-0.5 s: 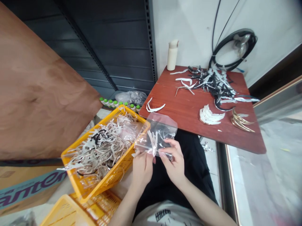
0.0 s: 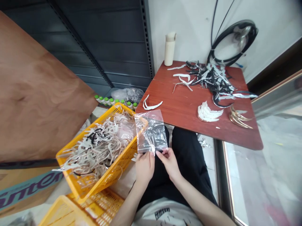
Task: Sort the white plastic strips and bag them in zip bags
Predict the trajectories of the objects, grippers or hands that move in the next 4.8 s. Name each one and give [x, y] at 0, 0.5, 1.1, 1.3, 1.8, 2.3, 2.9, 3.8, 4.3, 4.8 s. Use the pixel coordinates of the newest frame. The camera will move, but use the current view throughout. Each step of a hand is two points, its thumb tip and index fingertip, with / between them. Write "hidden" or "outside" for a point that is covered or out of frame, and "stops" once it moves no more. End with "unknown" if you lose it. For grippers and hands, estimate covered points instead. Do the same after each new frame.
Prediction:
clear zip bag: [151, 131] [150, 132] [152, 129] [153, 129] [153, 132] [154, 132] [154, 133] [153, 133] [149, 139] [152, 138]
bundle of curved white plastic strips: [152, 148] [154, 150] [158, 150] [159, 149] [159, 150] [160, 151] [160, 149] [160, 149] [158, 149] [159, 152]
left hand: [152, 153]/[154, 160] [155, 155]/[156, 158] [158, 156]/[158, 161] [158, 155]/[158, 160] [158, 155]/[158, 160] [159, 154]/[158, 160] [161, 157]/[160, 159] [160, 159]/[158, 159] [160, 161]/[157, 162] [153, 145]/[150, 142]
right hand: [159, 151]/[164, 148] [154, 150]/[155, 154] [157, 147]/[158, 150] [158, 146]/[158, 150] [159, 148]/[160, 146] [160, 147]/[163, 144] [160, 150]/[158, 151] stops

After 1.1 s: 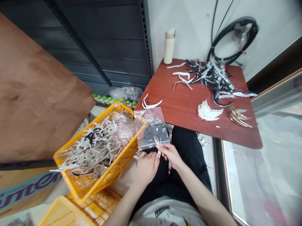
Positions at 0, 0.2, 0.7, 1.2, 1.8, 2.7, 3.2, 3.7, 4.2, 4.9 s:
clear zip bag: [151, 129] [152, 128] [153, 131] [154, 132] [154, 133] [152, 133] [149, 139] [152, 137] [157, 137] [155, 138]
left hand: [157, 155]/[158, 160] [158, 155]/[158, 160] [158, 154]/[157, 160] [158, 154]/[157, 160] [161, 157]/[160, 159] [159, 158]/[158, 159] [159, 161]/[157, 162] [152, 145]/[149, 141] [159, 149]/[158, 151] [160, 148]/[166, 140]
right hand: [157, 146]/[157, 150] [158, 146]/[157, 150] [158, 148]/[159, 145] [160, 146]/[163, 143] [160, 149]/[157, 151] [158, 151]/[157, 154] [158, 149]/[156, 153] [158, 149]/[156, 152] [162, 149]/[160, 152] [164, 149]/[162, 149]

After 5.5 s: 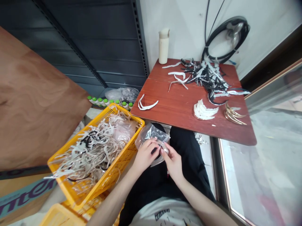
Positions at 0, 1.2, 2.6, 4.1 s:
clear zip bag: [152, 139] [147, 137] [139, 139] [149, 153]
bundle of curved white plastic strips: [162, 151] [159, 144] [152, 142] [150, 153]
left hand: [158, 149]/[160, 150] [154, 142]/[159, 135] [127, 142]/[136, 131] [149, 135]/[152, 138]
right hand: [163, 150]/[163, 142] [161, 142]/[161, 138] [155, 141]/[157, 138] [158, 144]/[156, 140]

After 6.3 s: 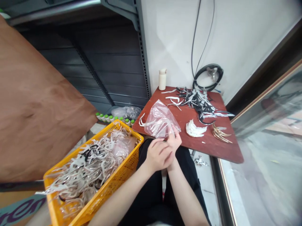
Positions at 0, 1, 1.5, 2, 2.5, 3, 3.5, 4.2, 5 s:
clear zip bag: [161, 121] [152, 129] [147, 134] [122, 143] [150, 141] [152, 147] [151, 154] stops
bundle of curved white plastic strips: [158, 126] [151, 128] [146, 133] [126, 153] [154, 151] [151, 156] [150, 160] [151, 160] [154, 158]
left hand: [172, 151]/[175, 149] [159, 142]/[158, 145] [150, 140]/[151, 142] [106, 128]/[105, 137] [130, 132]/[134, 136] [150, 139]/[151, 141] [153, 146]/[151, 149] [140, 145]/[141, 151] [129, 147]/[130, 151]
right hand: [165, 128]/[163, 123] [156, 125]/[155, 121] [155, 132]/[149, 130] [140, 140]/[139, 140] [159, 129]/[157, 130] [163, 142]/[163, 141] [157, 144]/[155, 144] [166, 144]/[166, 145] [174, 142]/[175, 143]

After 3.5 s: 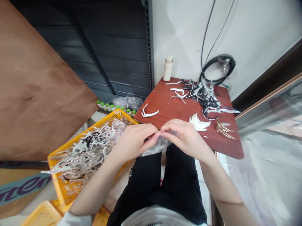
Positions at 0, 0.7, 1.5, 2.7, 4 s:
clear zip bag: [155, 143] [155, 143] [153, 141] [93, 156] [88, 172]
bundle of curved white plastic strips: [153, 149] [154, 149] [157, 148] [99, 160] [95, 174]
left hand: [158, 135]/[155, 139] [144, 134]/[144, 140] [132, 136]/[133, 139] [85, 160]/[85, 164] [75, 173]/[81, 168]
right hand: [162, 134]/[159, 134] [170, 135]/[170, 135] [178, 133]/[179, 134] [130, 182]/[128, 178] [155, 147]/[157, 139]

